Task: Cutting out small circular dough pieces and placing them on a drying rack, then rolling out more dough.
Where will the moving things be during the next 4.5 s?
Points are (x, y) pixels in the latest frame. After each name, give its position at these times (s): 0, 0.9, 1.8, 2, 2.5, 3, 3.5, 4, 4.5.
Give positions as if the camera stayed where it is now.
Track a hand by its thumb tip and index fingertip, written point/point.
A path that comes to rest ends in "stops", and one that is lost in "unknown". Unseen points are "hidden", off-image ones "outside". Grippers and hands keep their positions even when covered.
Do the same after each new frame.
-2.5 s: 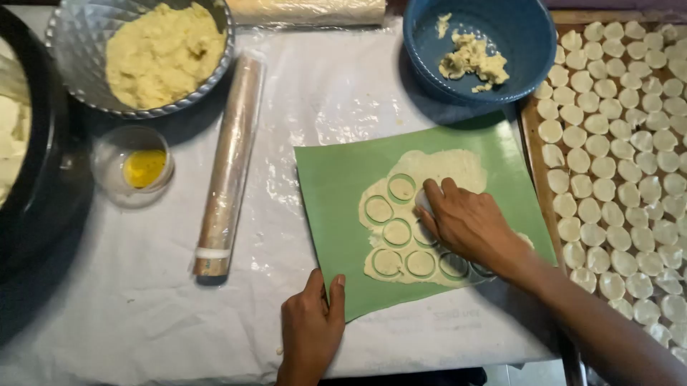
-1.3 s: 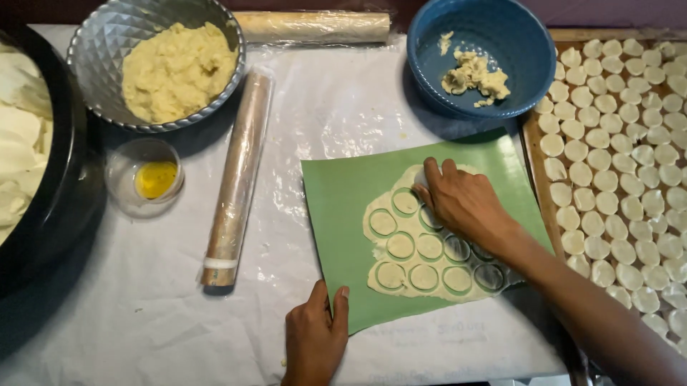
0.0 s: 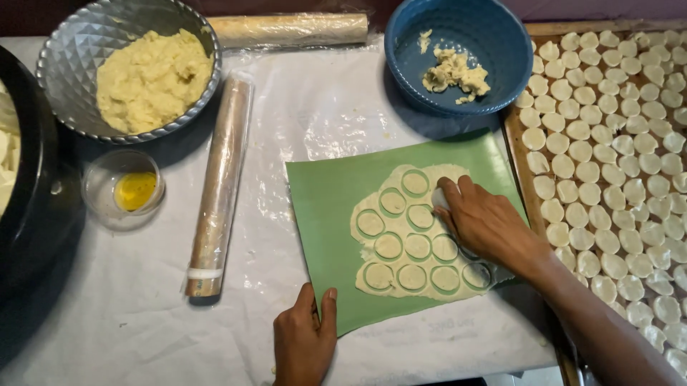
small white round cutter: (440, 199) (476, 161) (449, 224) (445, 222) (512, 185) (421, 158) (353, 137) stops
green plastic mat: (406, 231) (414, 231) (404, 225) (402, 226) (411, 229) (409, 242) (380, 235) (376, 234) (523, 239)
thin rolled dough sheet: (421, 231) (421, 231) (421, 231) (421, 231) (421, 231) (421, 231) (406, 229) (411, 235) (541, 243)
small dough round: (388, 246) (388, 246) (388, 246) (388, 246) (388, 246) (388, 246) (366, 246) (382, 257) (494, 274)
small dough round: (416, 246) (416, 246) (416, 246) (416, 246) (416, 246) (416, 246) (414, 249) (413, 251) (540, 266)
small dough round: (392, 202) (392, 202) (392, 202) (392, 202) (392, 202) (392, 202) (374, 208) (377, 212) (492, 218)
small dough round: (369, 222) (369, 222) (369, 222) (369, 222) (369, 222) (369, 222) (354, 232) (361, 243) (475, 261)
small dough round: (378, 276) (378, 276) (378, 276) (378, 276) (378, 276) (378, 276) (359, 276) (379, 293) (494, 316)
small dough round: (411, 277) (411, 277) (411, 277) (411, 277) (411, 277) (411, 277) (411, 280) (412, 282) (537, 302)
small dough round: (420, 216) (420, 216) (420, 216) (420, 216) (420, 216) (420, 216) (413, 218) (408, 220) (534, 225)
small dough round: (445, 278) (445, 278) (445, 278) (445, 278) (445, 278) (445, 278) (442, 274) (440, 272) (579, 291)
left hand: (330, 296)/(325, 301) (331, 296)/(328, 300) (327, 294)/(320, 312) (328, 294)/(322, 311) (327, 292)/(319, 309) (319, 299)/(311, 309) (314, 297)/(315, 264) (338, 301)/(339, 276) (438, 346)/(441, 330)
right hand: (437, 206)/(447, 183) (474, 169)/(482, 147) (445, 234)/(456, 212) (441, 226)/(462, 208) (507, 190)/(515, 166) (367, 145)/(358, 107) (396, 250)/(400, 212) (476, 345)/(488, 335) (564, 375)/(571, 345)

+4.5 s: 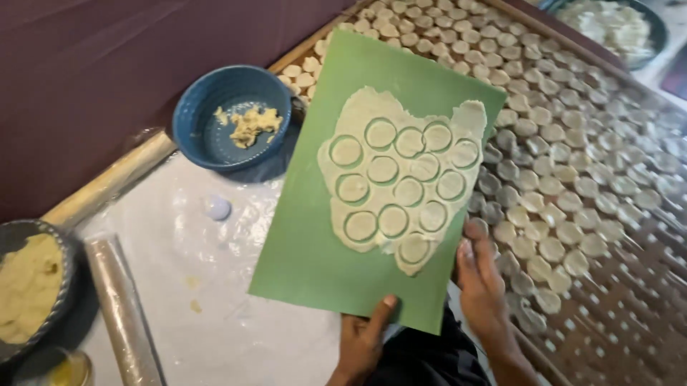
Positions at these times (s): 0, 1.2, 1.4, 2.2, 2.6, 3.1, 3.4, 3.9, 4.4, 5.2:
green plastic mat: (381, 184) (376, 206) (393, 204) (436, 194) (462, 191) (479, 200) (480, 193) (487, 197) (494, 195) (498, 193)
thin rolled dough sheet: (397, 177) (379, 180) (398, 180) (440, 172) (471, 166) (494, 174) (494, 170) (501, 170) (502, 168) (506, 166)
small dough round: (393, 221) (413, 220) (431, 214) (476, 207) (625, 194) outside outside outside outside outside
small dough round: (408, 192) (405, 189) (425, 187) (469, 179) (502, 174) (520, 185) (524, 179) (533, 178) (535, 172) (548, 160)
small dough round: (352, 188) (372, 236) (389, 235) (421, 222) (443, 211) (457, 213) (458, 210) (464, 210) (470, 207) (472, 207)
small dough round: (361, 225) (400, 252) (416, 247) (449, 238) (470, 231) (481, 236) (483, 232) (489, 232) (493, 229) (496, 228)
small dough round: (413, 249) (443, 214) (454, 215) (500, 221) (524, 224) (534, 237) (536, 232) (545, 235) (549, 229) (549, 229)
small dough round: (432, 216) (434, 188) (452, 189) (492, 189) (522, 190) (536, 204) (538, 201) (548, 203) (552, 199) (552, 199)
small dough round: (382, 169) (377, 199) (396, 198) (435, 189) (461, 181) (479, 187) (479, 183) (486, 183) (491, 181) (494, 181)
small dough round: (450, 186) (424, 151) (445, 150) (497, 149) (534, 148) (554, 165) (556, 160) (565, 163) (566, 159) (571, 155)
left hand: (388, 304)/(388, 291) (362, 290)/(359, 277) (380, 284)/(380, 274) (406, 265)/(405, 245) (421, 249)/(425, 235) (433, 246)/(432, 229) (434, 241)/(433, 225) (440, 239)/(439, 222) (446, 235)/(447, 224) (447, 236)/(451, 222)
right hand: (463, 250)/(457, 226) (420, 233)/(417, 211) (441, 224)/(443, 205) (480, 220)/(490, 207) (628, 220)/(644, 196) outside outside outside outside (538, 180)/(543, 175)

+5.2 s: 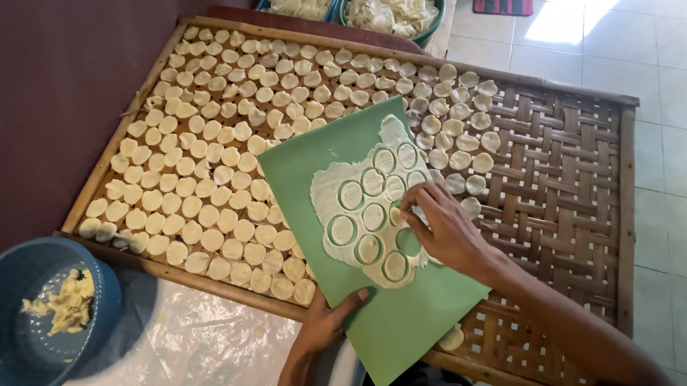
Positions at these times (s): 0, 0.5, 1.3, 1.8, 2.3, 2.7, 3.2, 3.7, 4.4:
small dough round: (399, 216) (455, 151) (505, 92) stops
small dough round: (368, 249) (366, 249) (370, 250) (370, 249) (368, 247) (365, 249) (365, 249) (366, 251) (501, 99)
right hand: (404, 214)/(405, 208) (469, 155)/(462, 144) (509, 87)/(513, 81) (476, 134)/(478, 120) (379, 244)/(369, 236) (389, 245)/(376, 235) (373, 244)/(372, 235) (374, 248)/(373, 240) (513, 95)/(515, 89)

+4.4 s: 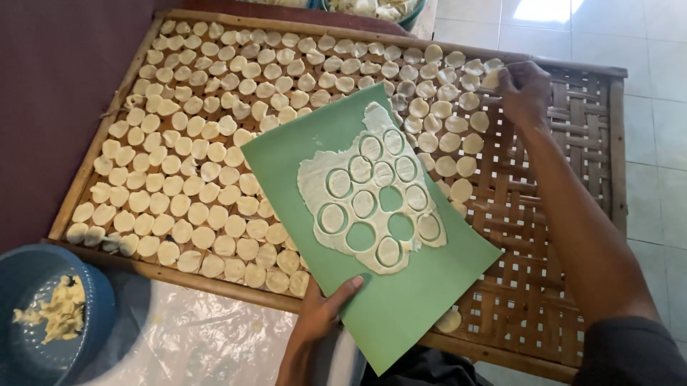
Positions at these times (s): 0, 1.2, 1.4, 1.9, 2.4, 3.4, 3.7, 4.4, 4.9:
green plastic mat: (370, 220) (374, 213) (375, 214) (370, 213) (370, 216) (341, 224) (279, 266) (275, 297) (278, 292)
thin rolled dough sheet: (365, 188) (369, 184) (370, 184) (368, 182) (368, 185) (342, 193) (282, 233) (275, 267) (276, 264)
small dough round: (492, 79) (468, 99) stops
small dough round: (389, 251) (390, 248) (391, 248) (445, 166) (489, 95) (461, 117) stops
small dough round: (428, 226) (429, 216) (430, 217) (431, 220) (431, 222) (420, 238) (370, 264) (359, 286) (351, 289)
small dough round: (415, 197) (419, 193) (419, 193) (418, 191) (418, 193) (404, 202) (348, 228) (338, 255) (336, 251)
small dough round: (363, 204) (368, 199) (369, 200) (366, 198) (364, 200) (343, 213) (287, 255) (281, 288) (283, 285)
small dough round: (405, 168) (409, 164) (410, 164) (407, 161) (406, 164) (390, 168) (327, 195) (316, 225) (315, 223)
left hand: (355, 284)/(347, 259) (359, 282)/(354, 258) (361, 281)/(356, 260) (357, 279)/(349, 255) (357, 281)/(350, 258) (350, 311)/(339, 295) (305, 372)/(298, 350) outside/(293, 376) outside/(291, 366)
right hand: (503, 76)/(505, 69) (400, 246)/(397, 234) (399, 246)/(401, 240) (464, 178)/(461, 155) (499, 92)/(500, 84) (429, 219)/(419, 212) (391, 270)/(378, 258) (357, 268)/(360, 261) (362, 287)/(357, 276)

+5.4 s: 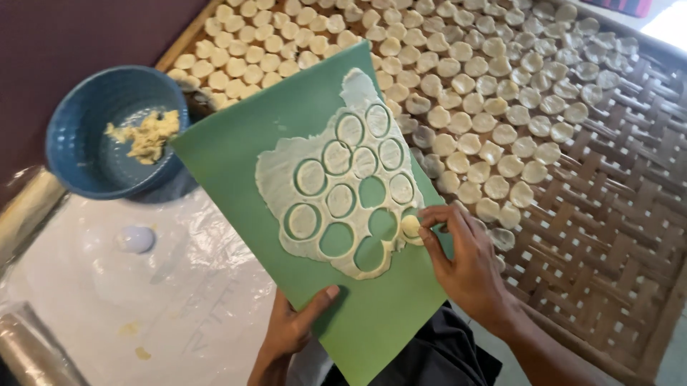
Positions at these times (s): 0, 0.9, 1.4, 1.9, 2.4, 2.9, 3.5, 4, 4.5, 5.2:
green plastic mat: (333, 206) (310, 176) (328, 194) (343, 209) (349, 215) (356, 219) (345, 214) (358, 217) (372, 230) (377, 230)
thin rolled dough sheet: (340, 179) (325, 157) (333, 169) (349, 178) (359, 188) (368, 195) (361, 194) (369, 194) (377, 197) (378, 200)
small dough round: (411, 226) (515, 275) (507, 272) (516, 269) stops
small dough round: (400, 189) (383, 170) (390, 180) (406, 193) (414, 206) (420, 213) (514, 240) (518, 243) (527, 250) (527, 250)
small dough round: (339, 199) (319, 179) (330, 188) (346, 197) (356, 208) (363, 213) (356, 212) (364, 212) (374, 216) (372, 216)
small dough round: (390, 153) (380, 133) (386, 146) (399, 158) (411, 169) (419, 178) (415, 177) (424, 179) (426, 184) (425, 186)
left hand: (330, 298)/(325, 270) (304, 277)/(300, 253) (316, 281)/(312, 258) (329, 289)/(324, 260) (333, 298)/(330, 274) (339, 298)/(332, 271) (330, 296)/(325, 271) (338, 297)/(336, 273) (348, 300)/(345, 270) (350, 302)/(352, 287)
right hand: (420, 233)/(425, 224) (516, 282)/(515, 261) (515, 278)/(522, 269) (543, 269)/(547, 262) (431, 212)/(431, 193) (429, 216)/(436, 209) (530, 242)/(531, 224) (534, 244)/(543, 232) (398, 231)/(397, 210) (372, 226)/(385, 214)

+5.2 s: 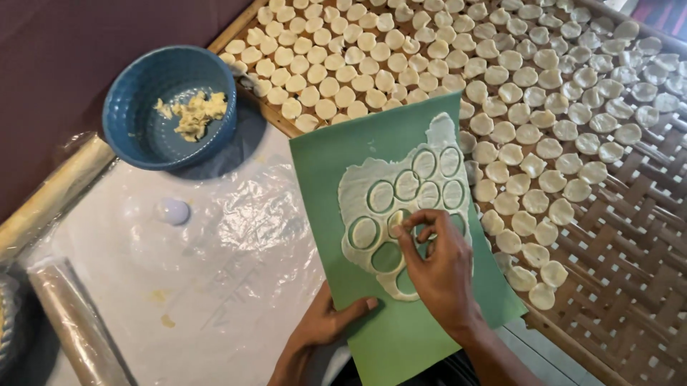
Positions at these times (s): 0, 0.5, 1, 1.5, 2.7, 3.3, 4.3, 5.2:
green plastic mat: (399, 236) (398, 236) (385, 227) (383, 226) (401, 237) (394, 234) (390, 235) (399, 240)
small dough round: (397, 223) (398, 227) (581, 234) (568, 233) (574, 236) stops
small dough round: (452, 194) (451, 190) (459, 189) (459, 191) (466, 199) (474, 192) (590, 207) (596, 214)
left hand: (368, 306)/(371, 290) (368, 305)/(368, 279) (362, 303)/(360, 282) (361, 303)/(359, 282) (370, 308)/(369, 279) (366, 306)/(366, 283) (364, 307)/(359, 281) (366, 310)/(365, 280)
right hand: (396, 232)/(410, 222) (409, 235)/(410, 223) (599, 241)/(584, 231) (579, 238)/(582, 230) (489, 213)/(493, 192) (475, 200)/(479, 196) (592, 213)/(597, 201) (457, 217)/(451, 188)

